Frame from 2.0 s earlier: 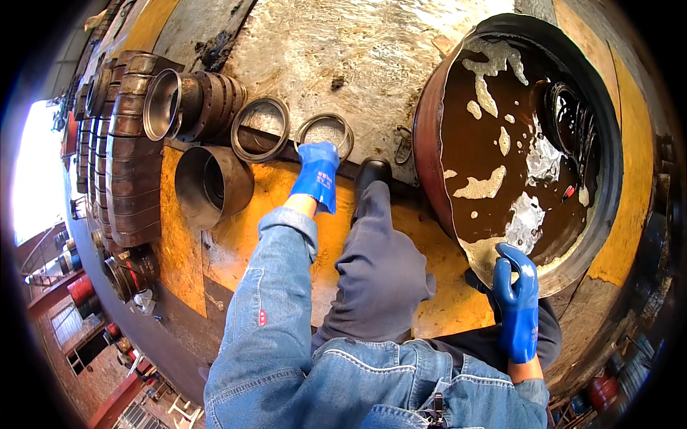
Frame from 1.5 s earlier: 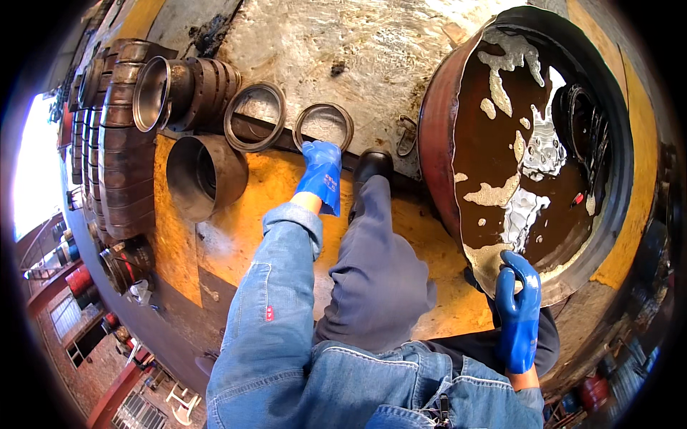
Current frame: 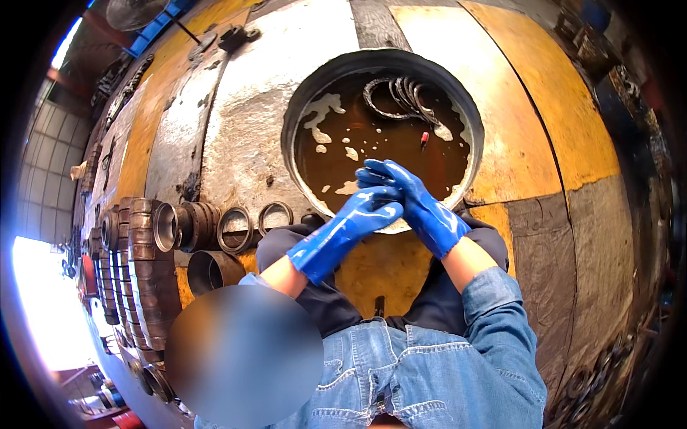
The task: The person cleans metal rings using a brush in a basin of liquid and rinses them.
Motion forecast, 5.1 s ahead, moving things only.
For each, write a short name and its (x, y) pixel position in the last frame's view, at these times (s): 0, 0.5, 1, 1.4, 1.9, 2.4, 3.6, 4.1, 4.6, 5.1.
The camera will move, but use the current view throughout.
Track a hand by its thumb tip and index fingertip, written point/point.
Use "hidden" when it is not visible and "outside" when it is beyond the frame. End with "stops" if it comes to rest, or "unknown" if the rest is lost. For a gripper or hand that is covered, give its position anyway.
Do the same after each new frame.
bunch of thin metal rings: (421, 105) (421, 105) (426, 98) (429, 97) (427, 97) (433, 103) (354, 175) (343, 177) (339, 173) (341, 167)
thin dark metal ring: hidden hidden hidden hidden hidden hidden hidden (440, 130) (443, 117) (415, 83)
left hand: (397, 209)/(402, 196) (354, 141)/(366, 145) (297, 137)/(310, 133) (291, 138)/(303, 133) (315, 132)/(327, 128) (317, 132)/(331, 128) (355, 138)/(374, 147) (358, 161)/(367, 166) (354, 157)/(365, 162) (365, 167)/(373, 170)
right hand: (385, 159)/(366, 163) (413, 144)/(414, 145) (413, 118)/(431, 107) (417, 114)/(434, 111) (416, 114)/(430, 110) (432, 95)/(440, 97) (356, 173)/(358, 175) (444, 163)/(452, 158) (456, 114)/(457, 120) (424, 87)/(429, 88)

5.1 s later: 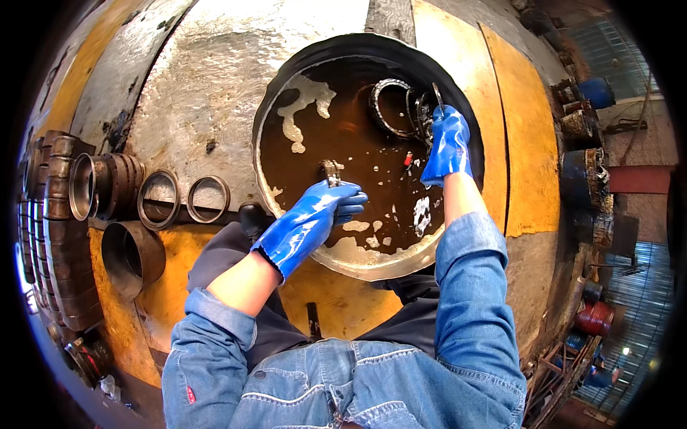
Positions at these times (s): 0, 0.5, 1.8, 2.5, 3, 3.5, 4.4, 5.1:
bunch of thin metal rings: (333, 184) (340, 193) (336, 208) (332, 191) (337, 187) (340, 191) (328, 193) (341, 208)
thin dark metal ring: (438, 105) (422, 115) (407, 126) (407, 126) (407, 126) (407, 126) (407, 126) hidden
left hand: (352, 184)/(357, 187) (362, 201)/(364, 197) (327, 147)/(331, 143) (319, 139)/(326, 138) (319, 141)/(326, 135) (331, 127)/(336, 123) (316, 122)/(327, 125) (310, 133)/(323, 135)
right hand: (438, 108)/(440, 109) (428, 132)/(434, 132) (337, 212)/(335, 210) (329, 195)/(328, 195) (331, 198)/(331, 196) (333, 198)/(331, 197) (328, 196)/(328, 195) (344, 222)/(345, 224)

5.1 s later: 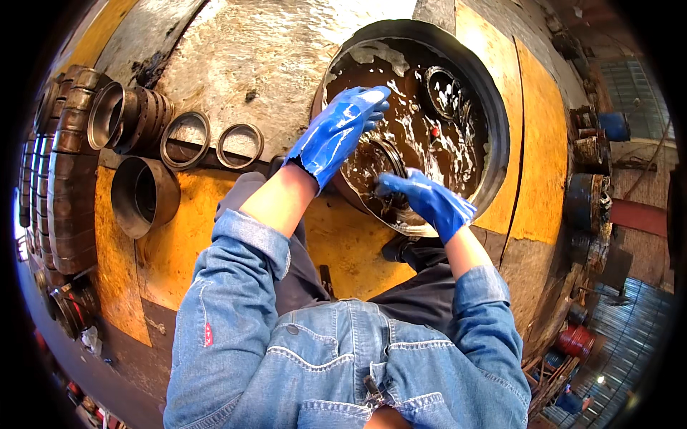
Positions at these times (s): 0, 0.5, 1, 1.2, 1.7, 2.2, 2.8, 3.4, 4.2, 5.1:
black brush with red handle tip: (435, 134) (435, 134) (435, 134) (435, 134) (435, 134) (435, 134) (433, 143) (444, 156) (449, 156) (448, 146)
bunch of thin metal rings: (389, 164) (384, 159) (380, 154) (380, 139) (380, 140) (378, 162) (399, 161) (377, 169) (378, 159) (383, 155)
left hand: (382, 90)/(385, 97) (379, 99)/(382, 96) (384, 101)/(383, 100) (380, 95)/(381, 98) (384, 114)/(382, 109) (375, 142)/(386, 147) (411, 170)/(410, 173) (388, 159)/(391, 153) (381, 168)/(387, 156) (385, 164)/(391, 152)
right hand: (386, 180)/(382, 184) (383, 175)/(378, 169) (387, 172)/(373, 166) (381, 140)/(370, 131) (390, 137)/(373, 133) (397, 159)/(398, 163) (426, 164)/(422, 164) (424, 147)/(411, 148) (432, 147)/(422, 154) (429, 137)/(421, 144)

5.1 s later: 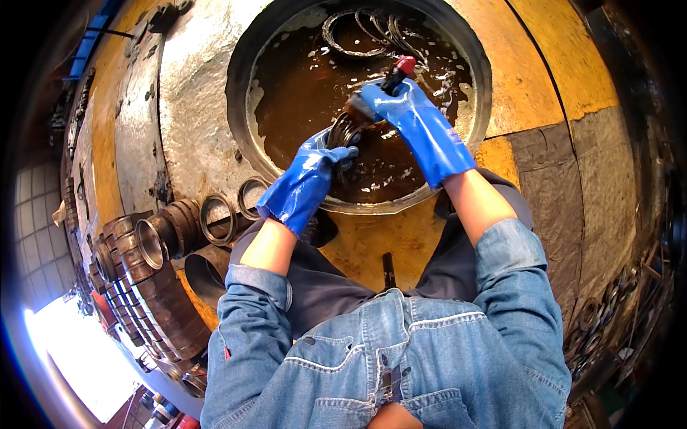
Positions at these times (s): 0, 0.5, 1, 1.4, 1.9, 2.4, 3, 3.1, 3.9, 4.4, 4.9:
black brush with red handle tip: (379, 91) (405, 99) (432, 86) (348, 120) (344, 111) (406, 102) (397, 87) (352, 106) (390, 98) (426, 82) (369, 92)
bunch of thin metal rings: (343, 140) (357, 142) (360, 132) (335, 161) (335, 162) (359, 139) (339, 136) (330, 161) (350, 135) (355, 132) (332, 143)
left hand: (349, 148)/(352, 130) (364, 152)/(367, 145) (368, 137)/(371, 133) (341, 143)/(345, 134) (339, 142)/(336, 125) (370, 140)/(371, 142) (340, 132)/(347, 129) (330, 135)/(335, 129) (358, 146)/(359, 138) (367, 135)/(370, 135) (344, 146)/(345, 135)
right hand: (363, 94)/(361, 107) (389, 106)/(397, 110) (421, 84)/(422, 90) (333, 126)/(342, 135) (329, 118)/(335, 128) (393, 106)/(407, 114) (367, 98)/(368, 106) (334, 116)/(340, 127) (381, 103)/(391, 107) (413, 85)/(419, 90) (359, 99)/(367, 112)

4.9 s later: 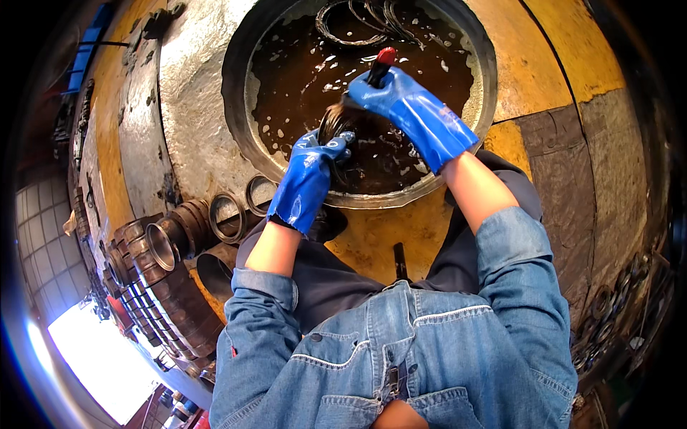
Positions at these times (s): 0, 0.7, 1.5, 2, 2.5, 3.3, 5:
black brush with red handle tip: (367, 82) (396, 85) (355, 92) (357, 87) (419, 62) (368, 80) (350, 89)
bunch of thin metal rings: (334, 136) (352, 132) (333, 145) (335, 142) (359, 109) (339, 136) (342, 147)
left hand: (346, 138)/(347, 127) (361, 135)/(368, 136) (341, 141)/(345, 128) (344, 143)/(348, 128) (371, 125)/(374, 117) (348, 138)/(351, 129) (346, 136)/(348, 123)
right hand: (359, 90)/(367, 102) (383, 91)/(394, 96) (342, 100)/(348, 108) (346, 93)/(358, 107) (410, 64)/(413, 74) (348, 89)/(352, 102) (331, 94)/(339, 106)

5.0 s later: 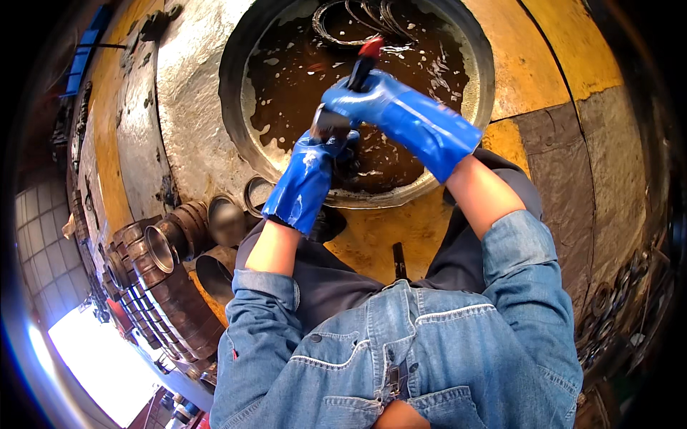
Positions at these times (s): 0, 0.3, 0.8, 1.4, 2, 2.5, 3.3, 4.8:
black brush with red handle tip: (350, 88) (392, 75) (433, 60) (387, 73) (400, 74) (429, 62) (377, 79) (366, 83)
bunch of thin metal rings: (341, 146) (351, 128) (359, 119) (343, 127) (350, 130) (357, 126) (338, 129) (331, 133)
left hand: (345, 135)/(348, 122) (357, 134)/(361, 128) (373, 123)/(378, 123) (344, 135)/(348, 127) (360, 134)/(366, 138) (355, 118)/(366, 122) (337, 127)/(343, 122) (340, 129)/(345, 124)
right hand: (331, 93)/(339, 105) (378, 81)/(388, 93) (424, 59)/(416, 66) (365, 76)/(366, 93) (387, 78)/(398, 91) (403, 63)/(402, 73) (367, 85)/(376, 94) (355, 89)/(359, 102)

